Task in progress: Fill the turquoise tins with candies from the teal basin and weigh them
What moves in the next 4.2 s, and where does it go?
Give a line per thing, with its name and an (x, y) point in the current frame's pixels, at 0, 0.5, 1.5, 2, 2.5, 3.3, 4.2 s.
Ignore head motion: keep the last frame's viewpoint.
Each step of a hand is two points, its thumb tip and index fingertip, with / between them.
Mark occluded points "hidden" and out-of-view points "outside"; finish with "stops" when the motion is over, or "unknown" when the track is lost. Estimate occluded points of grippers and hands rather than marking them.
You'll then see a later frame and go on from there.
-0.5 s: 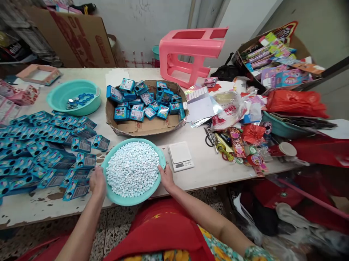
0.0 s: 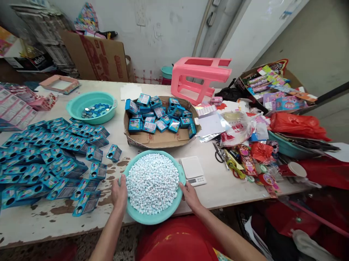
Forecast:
turquoise candy tin: hidden hidden hidden (162, 137) (168, 152) (184, 193) (183, 190)
right hand: (181, 181)/(181, 181) (179, 116)/(182, 109) (174, 105)/(173, 100) (179, 139)/(171, 126) (172, 136)/(173, 127) (185, 205)/(185, 190) (181, 191)/(184, 183)

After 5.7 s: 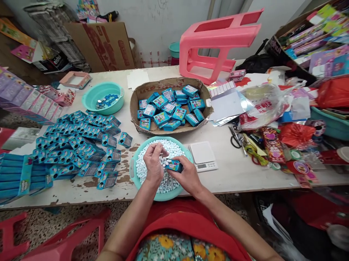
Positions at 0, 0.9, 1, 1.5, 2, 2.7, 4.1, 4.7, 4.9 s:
turquoise candy tin: (173, 165) (180, 166) (182, 167) (182, 167) (171, 165) (169, 163) (190, 162) (207, 147) (207, 147)
turquoise candy tin: (161, 119) (161, 119) (161, 119) (161, 119) (161, 119) (161, 119) (161, 119) (167, 114) (172, 119)
left hand: (160, 144)/(162, 149) (163, 147)/(165, 148) (170, 152)/(169, 149) (164, 149)/(164, 154) (153, 145)/(157, 151) (153, 142)/(157, 150) (172, 150)/(170, 154) (169, 121)/(165, 109) (180, 128)/(171, 112)
right hand: (170, 170)/(171, 162) (180, 172)/(183, 162) (181, 173)/(185, 163) (179, 173)/(184, 165) (169, 170)/(170, 162) (168, 167)/(170, 161) (195, 163)/(198, 154) (217, 146)/(226, 138) (217, 146)/(224, 137)

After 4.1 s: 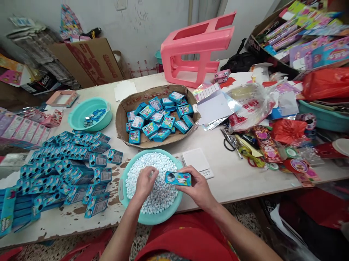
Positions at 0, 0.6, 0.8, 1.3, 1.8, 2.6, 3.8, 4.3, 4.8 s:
turquoise candy tin: (178, 178) (199, 155) stops
turquoise candy tin: (150, 129) (155, 124) (157, 131) (163, 177) (177, 211) (156, 193) (151, 187) (165, 197) (167, 187)
left hand: (156, 169)/(155, 173) (156, 133)/(152, 120) (162, 143)/(153, 125) (156, 173)/(171, 175) (148, 173)/(143, 165) (136, 171)/(137, 173) (135, 167)/(141, 173) (156, 167)/(155, 163) (149, 166)/(149, 171)
right hand: (177, 185)/(181, 173) (205, 156)/(214, 146) (202, 159)/(208, 148) (172, 188)/(174, 167) (174, 221)/(177, 208) (153, 197)/(156, 190) (147, 190)/(146, 181) (161, 204)/(165, 191) (162, 193)/(166, 183)

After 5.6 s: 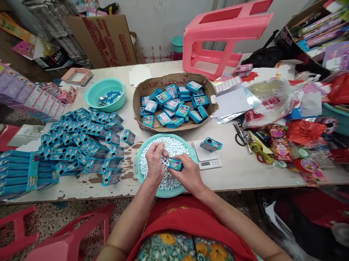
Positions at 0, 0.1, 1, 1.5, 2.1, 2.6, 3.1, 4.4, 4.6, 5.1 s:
turquoise candy tin: (174, 164) (173, 165) (176, 162) (177, 161) (192, 164) (179, 163) (177, 161) (198, 147) (185, 154) (182, 154)
left hand: (164, 143)/(164, 150) (164, 142)/(165, 149) (166, 139)/(168, 142) (169, 139)/(172, 141) (175, 154)/(173, 154) (166, 142)/(165, 147) (160, 137)/(162, 146) (165, 133)/(170, 141) (171, 131)/(174, 141) (172, 131)/(173, 139)
right hand: (170, 168)/(171, 160) (170, 168)/(171, 160) (171, 166)/(174, 155) (174, 164)/(177, 153) (190, 169)/(193, 159) (177, 167)/(180, 159) (174, 165)/(176, 157) (200, 151)/(202, 141) (186, 158)/(186, 148) (183, 159)/(184, 148)

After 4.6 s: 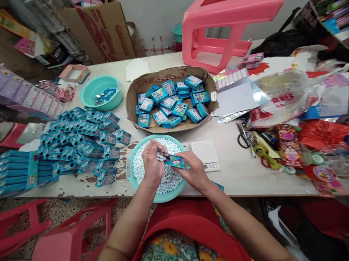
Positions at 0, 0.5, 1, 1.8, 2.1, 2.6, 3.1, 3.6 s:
turquoise candy tin: (175, 161) (172, 160) (212, 148) (211, 148) (211, 148) (211, 148) (185, 156) (162, 159)
left hand: (153, 139)/(158, 150) (155, 138)/(157, 147) (172, 157)/(167, 150) (161, 148)/(160, 151) (154, 143)/(154, 148) (156, 144)/(156, 147) (172, 158)/(174, 153) (153, 165)/(159, 152)
right hand: (174, 167)/(174, 156) (171, 167)/(173, 156) (211, 151)/(215, 146) (236, 162)/(238, 161) (228, 158)/(229, 156) (209, 150)/(213, 144) (183, 162)/(184, 151) (158, 165)/(158, 154)

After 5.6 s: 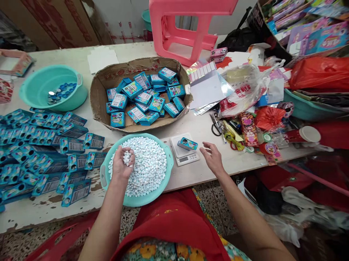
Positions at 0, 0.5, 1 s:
turquoise candy tin: (188, 144) (163, 157) (155, 160)
left hand: (123, 146)/(128, 150) (123, 137)/(130, 151) (128, 139)/(135, 152)
right hand: (199, 149)/(202, 143) (164, 163)/(165, 152) (151, 166)/(152, 154)

